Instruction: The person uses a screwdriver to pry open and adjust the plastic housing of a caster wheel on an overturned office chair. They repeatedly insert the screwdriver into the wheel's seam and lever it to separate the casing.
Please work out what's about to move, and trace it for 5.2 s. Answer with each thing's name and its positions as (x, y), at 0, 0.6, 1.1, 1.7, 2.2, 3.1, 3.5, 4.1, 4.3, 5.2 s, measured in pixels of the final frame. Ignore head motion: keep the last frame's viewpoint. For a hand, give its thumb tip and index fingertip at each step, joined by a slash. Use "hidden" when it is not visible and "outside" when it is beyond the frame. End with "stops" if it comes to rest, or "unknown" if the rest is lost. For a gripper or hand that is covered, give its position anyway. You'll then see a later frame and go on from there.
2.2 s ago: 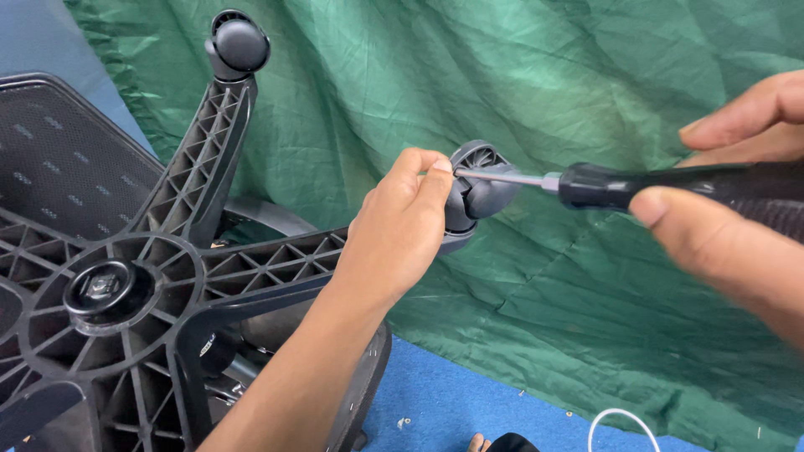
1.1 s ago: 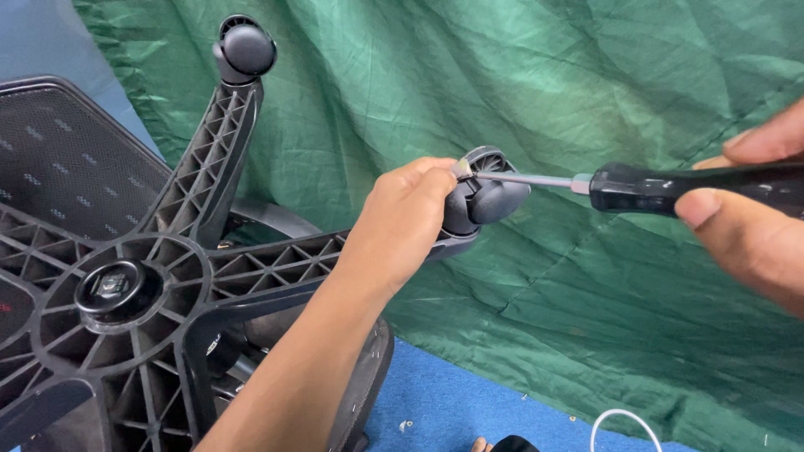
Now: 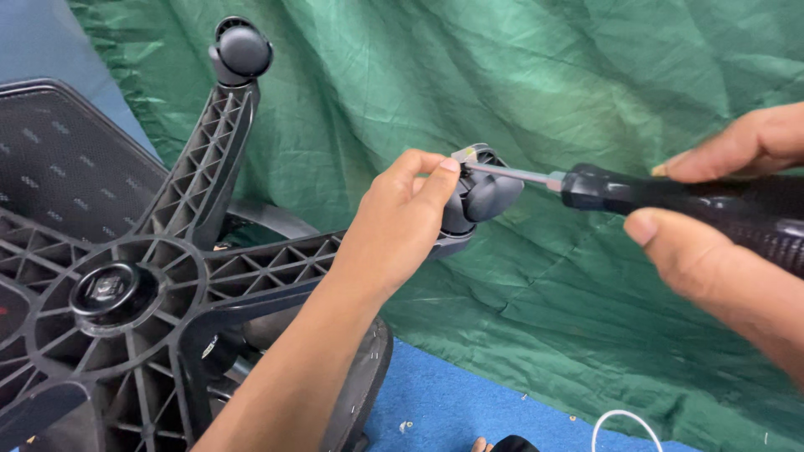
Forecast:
black-handled screwdriver: (634, 195) (637, 198) (635, 167) (633, 194) (644, 204) (626, 206) (643, 212) (648, 194) (633, 196) (649, 202)
left hand: (451, 163)/(454, 175) (450, 163)/(447, 173) (448, 159)/(448, 170) (449, 164)/(444, 177) (448, 166)/(440, 178) (445, 171)/(440, 180) stops
right hand: (650, 230)/(686, 187) (663, 241)/(691, 192) (680, 214)/(697, 179) (675, 224)/(704, 177) (661, 232)/(695, 181) (648, 229)/(696, 171) (683, 273)/(718, 170) (651, 230)/(690, 165) (663, 224)/(696, 167) (651, 240)/(693, 176)

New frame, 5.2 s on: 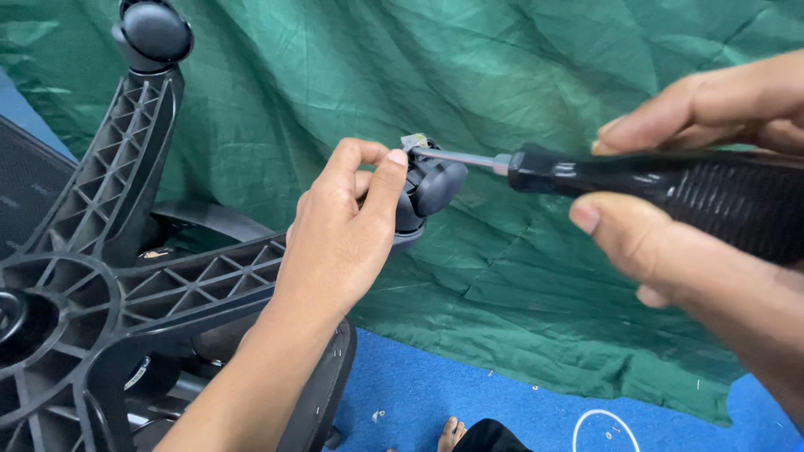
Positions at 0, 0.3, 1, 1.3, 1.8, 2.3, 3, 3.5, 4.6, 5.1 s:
black-handled screwdriver: (584, 175) (570, 179) (584, 190) (592, 195) (600, 208) (596, 188) (605, 176) (605, 176) (595, 189) (588, 205)
right hand: (588, 214)/(624, 145) (586, 215)/(618, 150) (596, 218)/(616, 145) (593, 236)/(614, 160) (608, 255)/(622, 155) (600, 216)/(634, 155) (622, 194)/(677, 107) (617, 198)/(669, 104) (616, 201)/(662, 143) (588, 232)/(622, 160)

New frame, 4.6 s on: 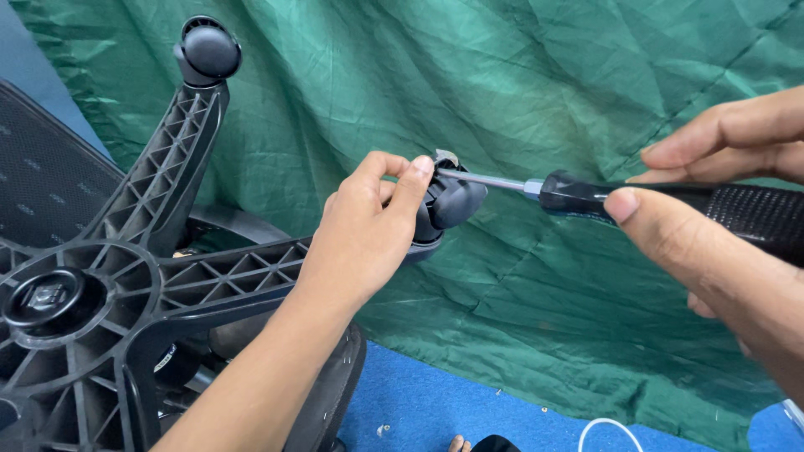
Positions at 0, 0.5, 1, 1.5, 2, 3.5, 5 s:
black-handled screwdriver: (603, 201) (597, 214) (601, 201) (594, 213) (582, 218) (599, 197) (598, 196)
black twin caster wheel: (447, 197) (445, 196) (442, 192) (441, 194) (430, 194) stops
left hand: (424, 163)/(413, 190) (426, 165)/(409, 187) (426, 161)/(409, 185) (416, 160)/(410, 164) (367, 146)/(384, 170) (405, 181)/(418, 165) (406, 182)/(419, 165)
right hand: (623, 212)/(665, 160) (596, 239)/(628, 174) (605, 238)/(650, 167) (607, 235)/(654, 167) (596, 232)/(642, 174) (606, 229)/(632, 160) (605, 223)/(648, 151)

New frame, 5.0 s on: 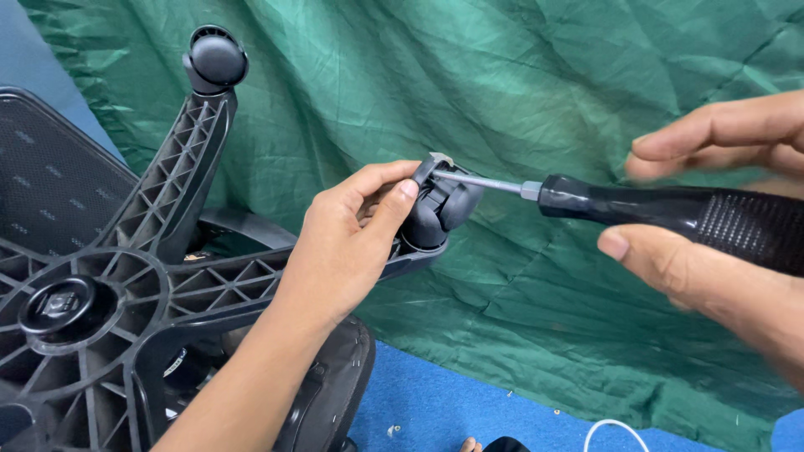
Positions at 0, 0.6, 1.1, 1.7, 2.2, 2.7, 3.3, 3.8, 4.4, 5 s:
black-handled screwdriver: (613, 205) (617, 197) (619, 194) (641, 205) (615, 221) (613, 236) (619, 222) (619, 218) (619, 218) (621, 232)
left hand: (412, 189)/(426, 171) (415, 189)/(429, 170) (420, 189)/(434, 171) (429, 188)/(436, 179) stops
right hand: (621, 233)/(667, 157) (618, 211)/(649, 178) (622, 205)/(661, 163) (696, 188)/(718, 176) (618, 259)/(642, 184) (653, 306)/(659, 217) (656, 265)/(654, 212) (648, 248)/(676, 196) (630, 243)/(657, 188) (637, 282)/(644, 207)

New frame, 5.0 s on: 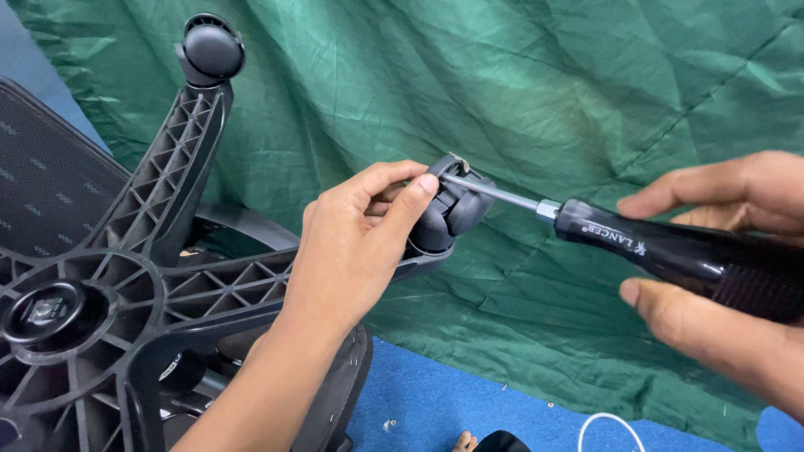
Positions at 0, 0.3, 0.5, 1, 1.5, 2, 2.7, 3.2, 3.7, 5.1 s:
black-handled screwdriver: (622, 237) (613, 229) (619, 231) (636, 228) (617, 226) (613, 240) (620, 235) (623, 230) (636, 235) (611, 246)
right hand: (638, 289)/(647, 213) (636, 258)/(628, 216) (639, 280)/(632, 212) (720, 296)/(681, 233) (653, 257)/(635, 221) (635, 291)/(644, 212) (641, 290)/(617, 216) (639, 266)/(628, 206) (666, 249)/(659, 216) (627, 263)/(635, 235)

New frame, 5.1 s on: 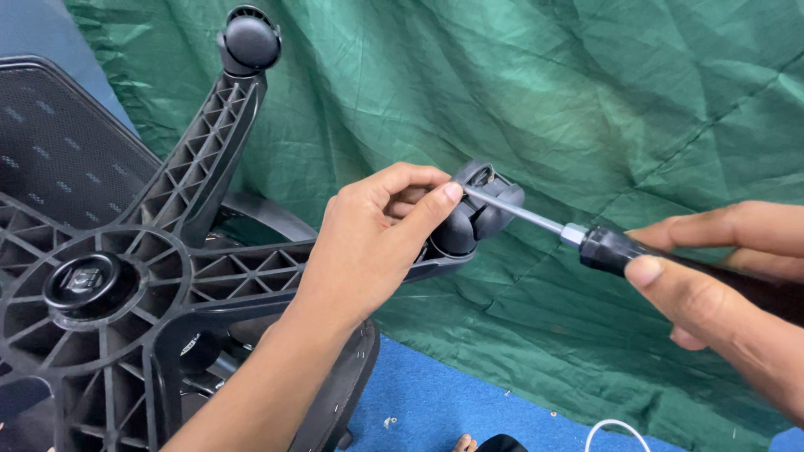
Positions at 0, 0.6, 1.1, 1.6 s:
black-handled screwdriver: (628, 257) (690, 250) (665, 237) (608, 198)
black twin caster wheel: (477, 207) (480, 262) (475, 288) (442, 329)
black five-legged office chair base: (90, 286) (85, 278) (89, 264) (130, 272)
left hand: (452, 192)/(451, 188) (440, 245)/(449, 236) (432, 248)/(449, 258) (516, 362)/(447, 274)
right hand: (643, 276)/(653, 248) (714, 277)/(692, 255) (697, 265)/(681, 239) (651, 216)/(625, 192)

